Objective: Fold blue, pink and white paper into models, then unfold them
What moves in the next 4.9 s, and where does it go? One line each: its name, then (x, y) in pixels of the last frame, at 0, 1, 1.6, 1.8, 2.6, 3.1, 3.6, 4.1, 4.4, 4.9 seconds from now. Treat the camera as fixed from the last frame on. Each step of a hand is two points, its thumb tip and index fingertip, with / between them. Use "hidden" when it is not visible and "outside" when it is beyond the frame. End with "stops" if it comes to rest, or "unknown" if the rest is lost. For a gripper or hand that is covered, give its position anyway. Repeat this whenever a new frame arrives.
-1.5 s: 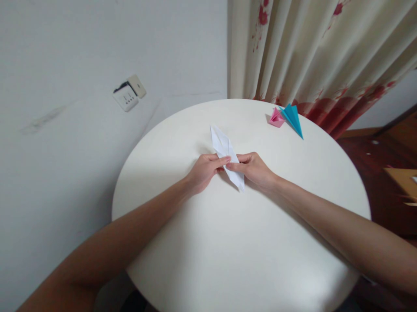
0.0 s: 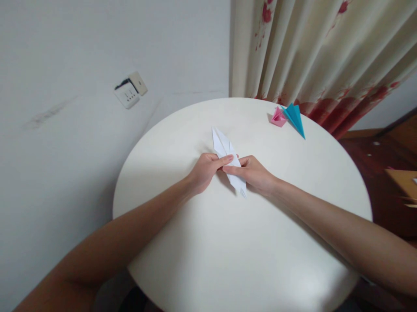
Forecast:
white folded paper crane: (229, 160) (221, 156) (227, 154) (229, 156) (229, 157) (228, 155) (232, 153) stops
left hand: (234, 157)/(237, 162) (227, 150)/(227, 156) (228, 153)/(223, 150) (229, 154)/(221, 149) (231, 157)/(225, 158) (228, 157)/(226, 157) (234, 161)/(235, 157) (230, 157)/(233, 156) stops
right hand: (223, 170)/(230, 177) (231, 154)/(229, 163) (231, 155)/(230, 161) (233, 155)/(232, 161) (233, 158)/(236, 165) (231, 157)/(230, 164) (233, 153)/(232, 160) (236, 156)/(234, 162) (233, 156)/(235, 162) (233, 156)/(236, 159)

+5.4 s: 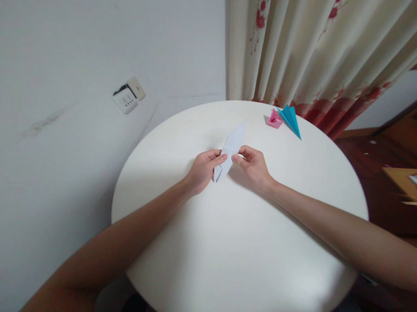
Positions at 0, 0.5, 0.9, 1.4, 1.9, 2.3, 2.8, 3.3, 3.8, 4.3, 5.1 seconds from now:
white folded paper crane: (230, 153) (230, 154) (226, 154) (224, 155) (214, 151) (210, 147) (200, 143) (224, 157) (226, 159) (230, 163) (234, 154)
left hand: (229, 156)/(230, 157) (229, 157)/(233, 161) (230, 158)/(231, 160) (230, 157)/(231, 163) (220, 148)/(221, 154) (215, 144)/(215, 148) (207, 139)/(208, 142) (231, 160)/(229, 161) (228, 155)/(227, 164) (231, 161)/(230, 169) (232, 161)/(231, 165)
right hand: (231, 156)/(232, 156) (231, 156)/(233, 156) (231, 154)/(235, 149) (229, 157)/(230, 166) (225, 168)/(231, 179) (227, 159)/(230, 175) (220, 174)/(226, 185) (229, 156)/(229, 163) (230, 158)/(233, 164) (231, 156)/(237, 164) (231, 156)/(235, 161)

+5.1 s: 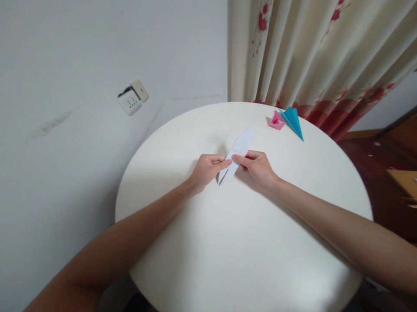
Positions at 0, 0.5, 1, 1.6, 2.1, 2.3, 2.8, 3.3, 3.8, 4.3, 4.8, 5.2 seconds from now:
white folded paper crane: (236, 155) (238, 160) (237, 186) (233, 158) (232, 165) (231, 165) (230, 167) (236, 166) (233, 174) stops
left hand: (234, 162)/(233, 165) (233, 167)/(232, 168) (233, 183)/(231, 186) (232, 156)/(235, 155) (235, 161)/(235, 163) (235, 160)/(235, 162) (235, 160)/(232, 164) (233, 159)/(226, 154) (219, 148)/(220, 145) (220, 149)/(221, 144) (218, 148)/(220, 146) (217, 146)/(219, 148)
right hand: (233, 156)/(237, 162) (247, 148)/(249, 140) (236, 180)/(238, 183) (238, 154)/(236, 157) (233, 157)/(234, 163) (234, 155)/(234, 165) (232, 157)/(234, 167) (231, 158)/(232, 164) (227, 169)/(229, 174) stops

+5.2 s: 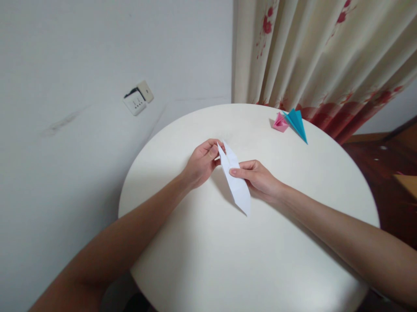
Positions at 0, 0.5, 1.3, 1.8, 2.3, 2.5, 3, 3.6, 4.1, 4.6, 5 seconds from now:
white folded paper crane: (235, 177) (235, 177) (238, 172) (237, 171) (236, 172) (237, 171) (236, 172) (236, 173) (237, 171) (237, 172) (240, 170)
left hand: (220, 147)/(223, 148) (224, 152)/(220, 150) (226, 149)/(223, 150) (229, 153)/(228, 151) (217, 143)/(228, 149) (220, 144)/(226, 153) (226, 149)/(228, 151) (226, 149)/(228, 156) (221, 144)/(227, 151) (224, 148)/(227, 154) (221, 145)/(222, 152)
right hand: (230, 173)/(230, 177) (229, 173)/(230, 177) (231, 164)/(237, 171) (231, 165)/(236, 171) (231, 165)/(234, 170) (232, 164)/(235, 169) (231, 164)/(234, 169) (229, 166)/(233, 171) (231, 164)/(234, 169) (231, 165)/(235, 171) (234, 160)/(237, 166)

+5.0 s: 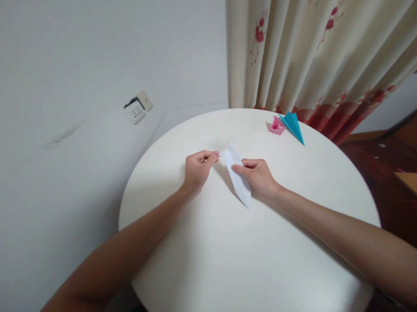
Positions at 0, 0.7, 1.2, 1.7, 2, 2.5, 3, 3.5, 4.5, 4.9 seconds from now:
white folded paper crane: (238, 175) (231, 165) (230, 165) (230, 167) (229, 167) (230, 168) (233, 167) (231, 165) (232, 172) (229, 169)
left hand: (219, 152)/(219, 159) (227, 159)/(228, 169) (228, 161)/(224, 157) (228, 161)/(227, 159) (227, 159)/(227, 158) (224, 159)/(228, 159) (230, 163)/(230, 163) (228, 161)/(221, 153) (230, 161)/(228, 172) (224, 158)/(223, 172)
right hand: (232, 166)/(235, 171) (236, 161)/(239, 151) (237, 162)/(233, 158) (237, 163)/(232, 159) (236, 166)/(230, 160) (234, 165)/(232, 162) (236, 161)/(238, 163) (235, 163)/(241, 156) (234, 162)/(236, 171) (233, 166)/(237, 154)

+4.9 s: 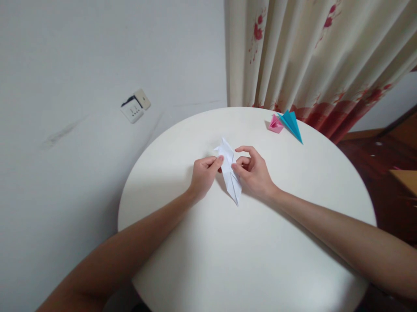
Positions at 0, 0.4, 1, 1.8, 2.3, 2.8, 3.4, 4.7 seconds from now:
white folded paper crane: (228, 169) (232, 165) (230, 161) (232, 173) (229, 173) (227, 172) (235, 169) (229, 157)
left hand: (223, 157)/(222, 171) (229, 161)/(223, 158) (231, 165)/(229, 156) (232, 165)/(230, 164) (230, 162)/(228, 162) (227, 160)/(226, 164) (232, 169)/(235, 172) (233, 167)/(231, 172)
right hand: (232, 166)/(236, 153) (236, 160)/(238, 160) (231, 165)/(230, 156) (233, 162)/(233, 168) (229, 166)/(236, 178) (225, 176)/(231, 180) (235, 162)/(242, 169) (233, 163)/(235, 174)

